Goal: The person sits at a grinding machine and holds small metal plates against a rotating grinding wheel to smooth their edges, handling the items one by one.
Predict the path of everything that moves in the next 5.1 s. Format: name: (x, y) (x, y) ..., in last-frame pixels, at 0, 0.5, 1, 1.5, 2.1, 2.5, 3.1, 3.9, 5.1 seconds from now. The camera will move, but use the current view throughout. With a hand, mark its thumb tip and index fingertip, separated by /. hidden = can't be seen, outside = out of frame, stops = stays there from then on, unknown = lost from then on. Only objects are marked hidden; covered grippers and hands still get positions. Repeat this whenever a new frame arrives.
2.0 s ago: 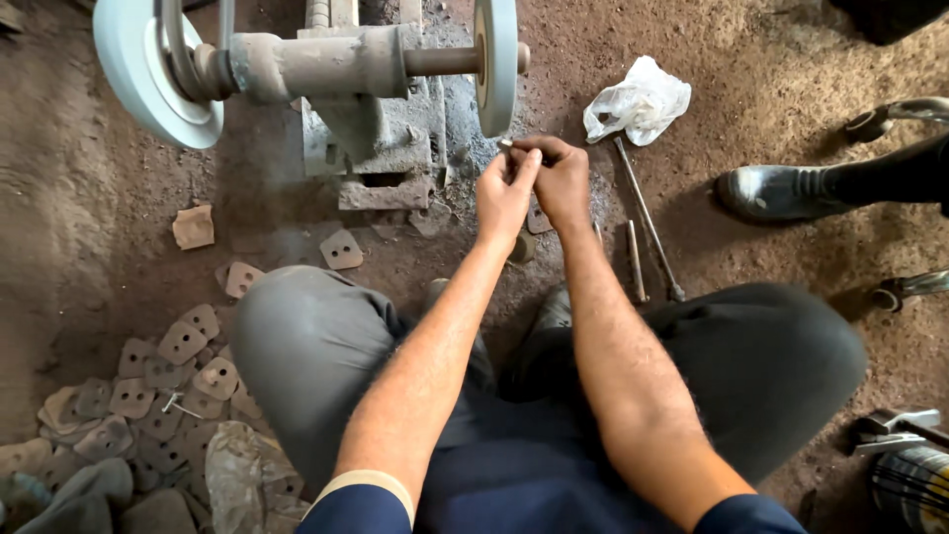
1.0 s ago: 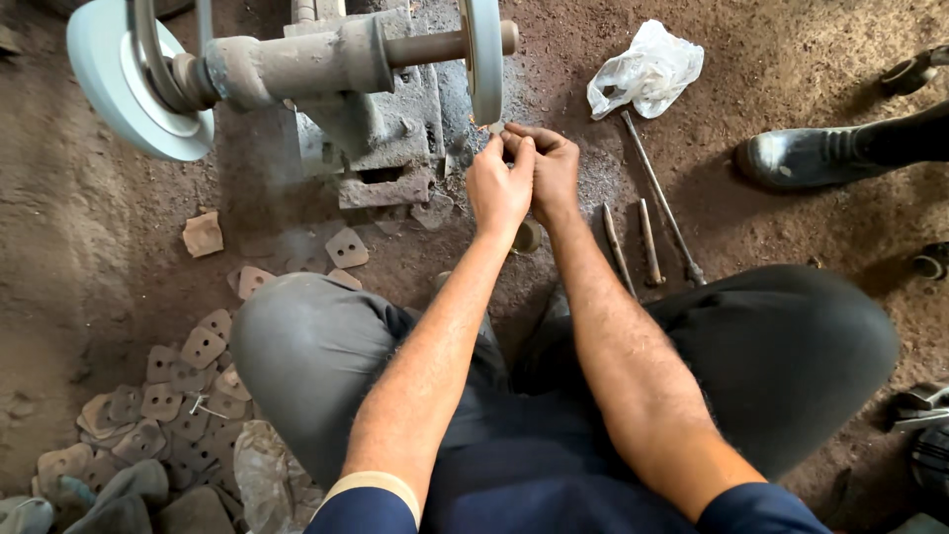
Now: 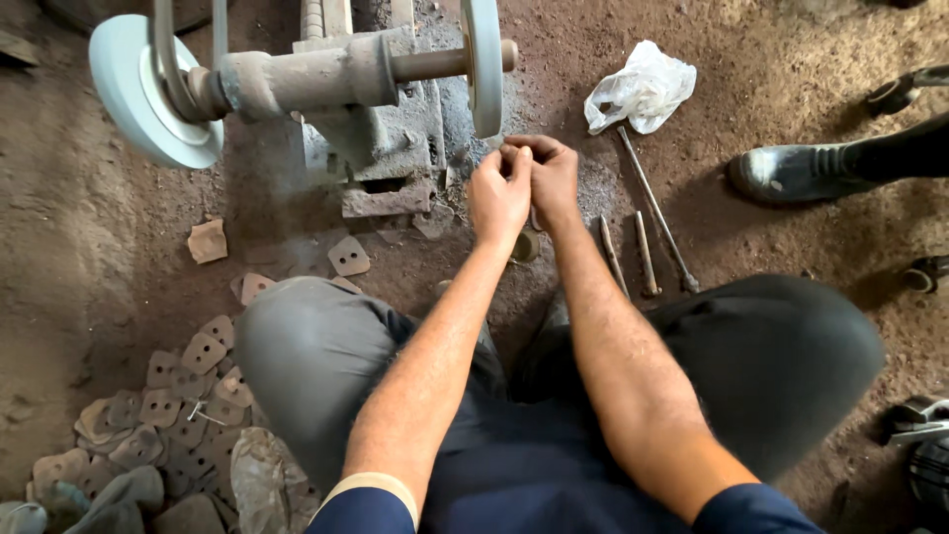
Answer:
small metal piece: (504, 151) (506, 161) (508, 170) (510, 178) (497, 158) (497, 142) stops
left hand: (525, 151)/(521, 169) (514, 214)/(505, 213) (530, 222)/(516, 220) (510, 176)/(512, 190) (502, 156)/(511, 165) (512, 146)/(518, 164) (528, 143)/(519, 159) (527, 146)/(516, 160) (513, 148)/(510, 156)
right hand: (508, 147)/(507, 136) (507, 247)/(509, 242) (512, 233)/(518, 234) (516, 185)/(517, 184) (505, 168)/(505, 152) (508, 150)/(504, 135) (505, 143)/(503, 134) (505, 144)/(505, 134) (499, 150)/(500, 141)

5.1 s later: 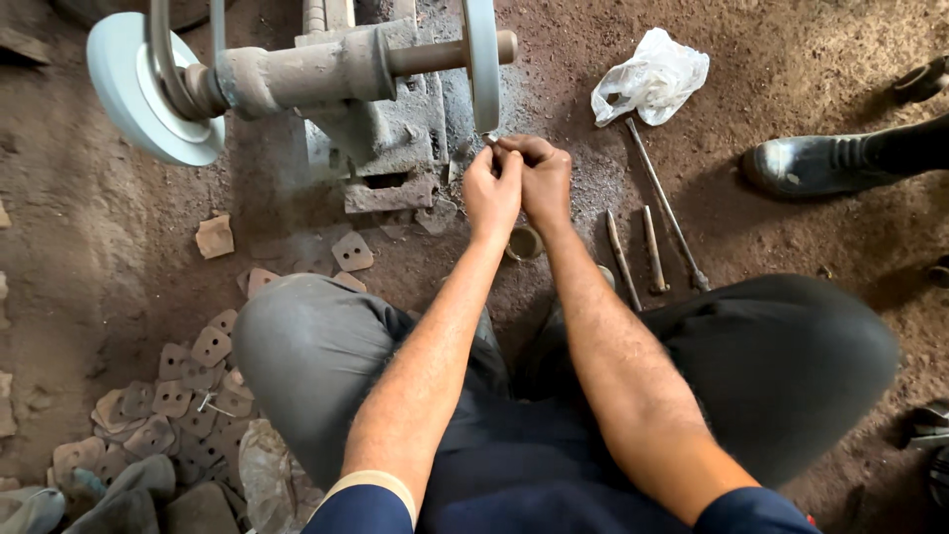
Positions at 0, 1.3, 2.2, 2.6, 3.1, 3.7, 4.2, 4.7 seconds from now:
left hand: (515, 148)/(511, 156) (512, 148)/(508, 166) (509, 150)/(504, 165) (509, 151)/(505, 163) (508, 152)/(503, 160) (507, 153)/(502, 161) (501, 155)/(500, 167) (495, 187)/(481, 189)
right hand: (501, 151)/(502, 141) (499, 147)/(501, 140) (494, 149)/(497, 141) (493, 150)/(496, 141) (494, 150)/(498, 143) (492, 151)/(495, 144) (493, 157)/(494, 147) (522, 232)/(532, 232)

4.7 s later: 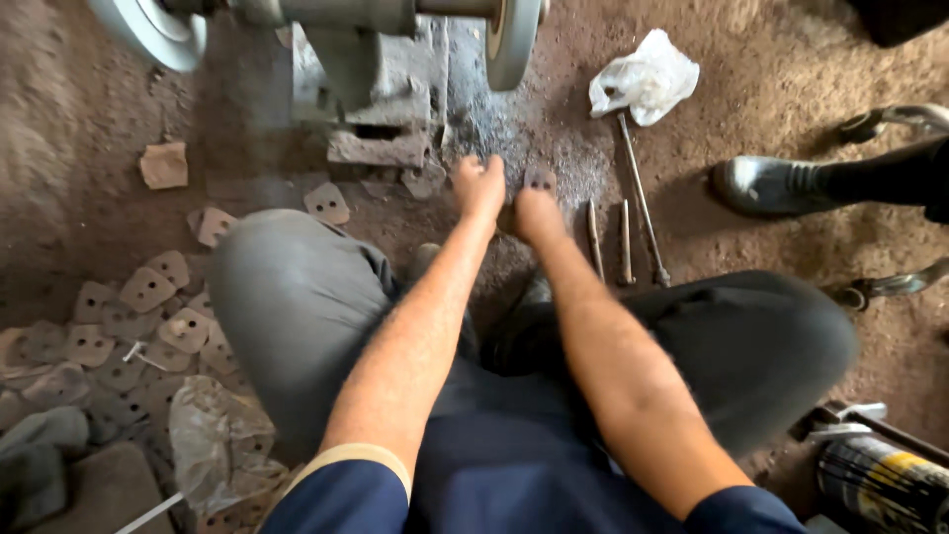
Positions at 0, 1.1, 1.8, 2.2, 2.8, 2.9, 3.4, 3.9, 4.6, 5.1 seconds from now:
small metal piece: hidden (503, 130) (503, 107) stops
left hand: (495, 158)/(478, 160) (515, 133)/(521, 144) (529, 114)/(519, 132) stops
right hand: (511, 209)/(521, 211) (516, 136)/(513, 122) (509, 112)/(513, 103) stops

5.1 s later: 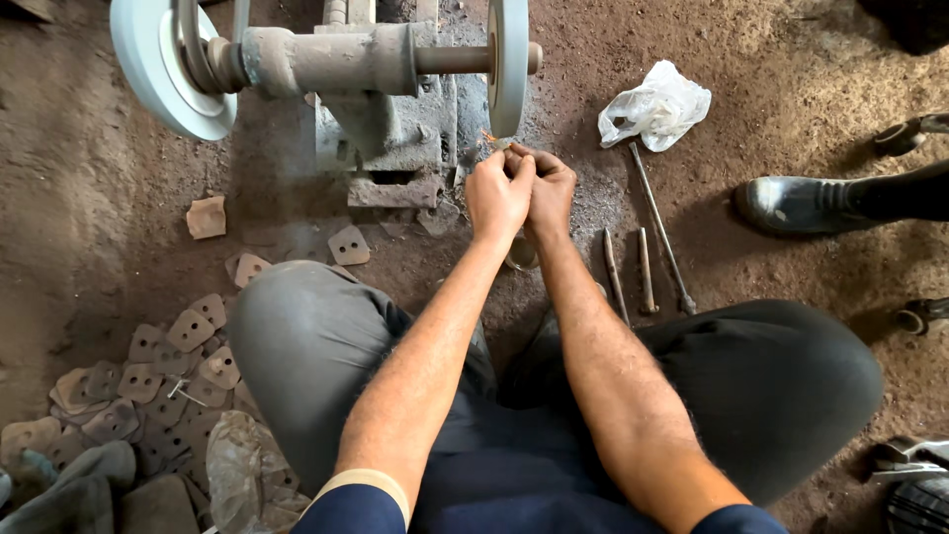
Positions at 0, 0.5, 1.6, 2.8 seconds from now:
left hand: (530, 158)/(521, 172) (532, 158)/(522, 172) (525, 207)/(507, 201) (517, 156)/(525, 170)
right hand: (512, 155)/(512, 146) (513, 155)/(514, 147) (514, 254)/(521, 254) (515, 160)/(515, 148)

